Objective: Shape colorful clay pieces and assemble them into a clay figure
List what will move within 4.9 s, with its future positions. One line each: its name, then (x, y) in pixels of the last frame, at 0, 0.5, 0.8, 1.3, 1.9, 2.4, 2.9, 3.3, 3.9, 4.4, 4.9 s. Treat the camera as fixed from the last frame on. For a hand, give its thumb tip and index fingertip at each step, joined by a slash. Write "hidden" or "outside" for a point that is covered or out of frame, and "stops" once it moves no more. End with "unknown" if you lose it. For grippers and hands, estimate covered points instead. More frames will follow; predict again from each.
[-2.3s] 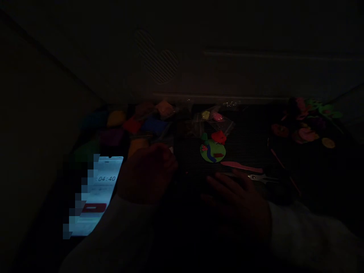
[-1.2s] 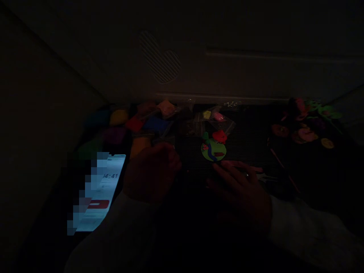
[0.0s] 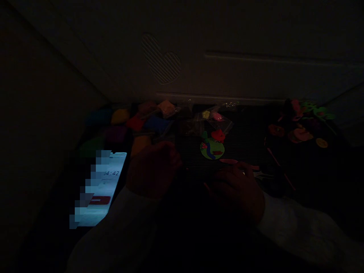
left hand: (163, 145)/(171, 146) (162, 144)/(171, 147) (162, 144)/(170, 147) (163, 144)/(169, 147) (163, 144)/(171, 147) (163, 144)/(171, 147) (163, 144)/(171, 147) (163, 144)/(171, 147) (163, 145)/(171, 148) (163, 145)/(171, 150) (195, 168)/(204, 156)
right hand: (212, 193)/(212, 186) (209, 225)/(200, 193) (208, 222)/(201, 188) (208, 225)/(198, 192) (207, 219)/(200, 187) (206, 223)/(199, 187) (206, 225)/(199, 188) (206, 217)/(201, 183) (209, 189)/(209, 185) (213, 192)/(209, 185) (255, 169)/(249, 161)

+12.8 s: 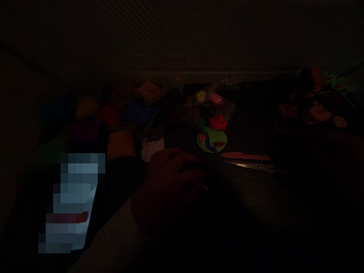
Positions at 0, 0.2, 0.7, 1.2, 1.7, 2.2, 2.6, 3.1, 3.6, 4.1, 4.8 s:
pink plastic clay knife: (246, 156) (246, 156) (246, 156) (245, 148) (228, 192) (225, 197) (225, 198) (222, 198) (231, 187) (232, 189) (248, 180)
thin pink clay strip: (205, 187) (206, 189) (221, 207) (204, 207) (209, 202) (210, 201) (210, 200) (207, 203) (192, 180) (181, 161) (181, 163)
tiny pink clay piece: hidden hidden hidden hidden hidden hidden hidden hidden (204, 194) (204, 194) (218, 180)
left hand: (197, 179)/(203, 175) (200, 185)/(206, 183) (211, 208)/(215, 203) (201, 205)/(201, 198) (207, 202)/(204, 197) (208, 202)/(205, 194) (208, 202)/(206, 194) (196, 202)/(194, 196) (182, 158)/(183, 151) (184, 168)/(183, 162) (215, 196)/(222, 181)

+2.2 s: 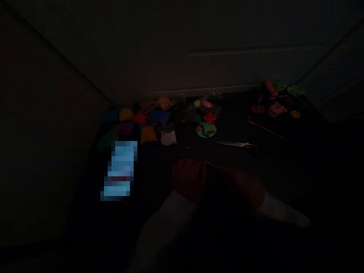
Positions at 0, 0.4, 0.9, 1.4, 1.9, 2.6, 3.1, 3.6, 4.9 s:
pink plastic clay knife: (217, 167) (217, 168) (215, 169) (221, 160) (221, 161) (231, 153) (231, 153) (230, 154) (216, 170)
thin pink clay strip: (205, 163) (205, 163) (203, 163) (193, 152) (185, 142) stops
tiny pink clay piece: hidden hidden hidden (202, 166) (202, 166) (211, 156) (211, 159) hidden hidden
left hand: (204, 167)/(203, 165) (204, 167)/(203, 165) (197, 166)/(195, 165) (186, 141)/(186, 138) (188, 148)/(187, 146) (209, 163)/(213, 153) (211, 160)/(211, 159) (211, 158)/(211, 157) (204, 169)/(203, 168)
right hand: (225, 178)/(219, 169) (224, 179)/(218, 170) (222, 178)/(214, 169) (231, 168)/(226, 161) (231, 168)/(225, 161) (239, 161)/(234, 155) (240, 160)/(235, 155) (239, 160)/(235, 155) (225, 180)/(219, 172)

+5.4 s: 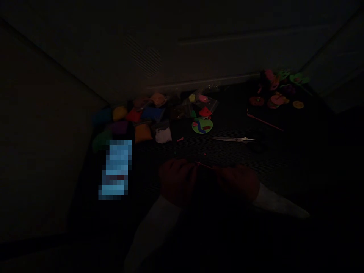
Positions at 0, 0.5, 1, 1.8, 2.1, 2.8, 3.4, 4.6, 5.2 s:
pink plastic clay knife: (212, 168) (210, 166) (210, 163) (205, 165) stops
tiny pink clay piece: (198, 164) hidden hidden (194, 157) (197, 136) (196, 129) (199, 131) hidden (194, 151)
left hand: (196, 169)/(194, 166) (198, 167)/(198, 165) (192, 164)/(192, 159) (189, 159)/(191, 162) (189, 131)/(191, 135) (194, 129)/(191, 124) (198, 133)/(197, 126) (196, 158)/(197, 156) (195, 154)/(195, 149)
right hand: (219, 177)/(214, 170) (217, 176)/(212, 168) (221, 172)/(214, 164) (219, 170)/(212, 161) (225, 136)/(217, 130) (216, 130)/(211, 121) (221, 125)/(218, 116) (212, 149)/(206, 146) (212, 147)/(207, 144)

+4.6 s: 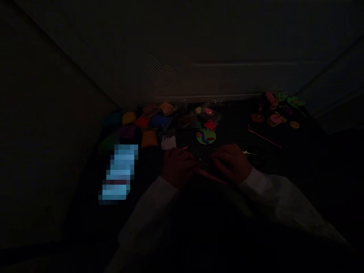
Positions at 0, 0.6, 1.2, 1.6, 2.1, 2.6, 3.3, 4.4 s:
thin pink clay strip: (185, 148) (185, 148) (185, 148) (185, 148) (185, 148) (185, 148) (186, 148) (202, 157)
left hand: (198, 168)/(199, 165) (199, 163)/(199, 158) (196, 159)/(197, 148) (197, 162)/(195, 160) (197, 163)/(197, 162) (197, 164)/(196, 161) (185, 151)/(185, 146) (203, 159)/(203, 156)
right hand: (215, 160)/(210, 157) (216, 158)/(211, 154) (216, 158)/(211, 154) (216, 158)/(211, 154) (215, 158)/(211, 155) (215, 158)/(211, 155) (214, 160)/(210, 157) (208, 159)/(205, 157)

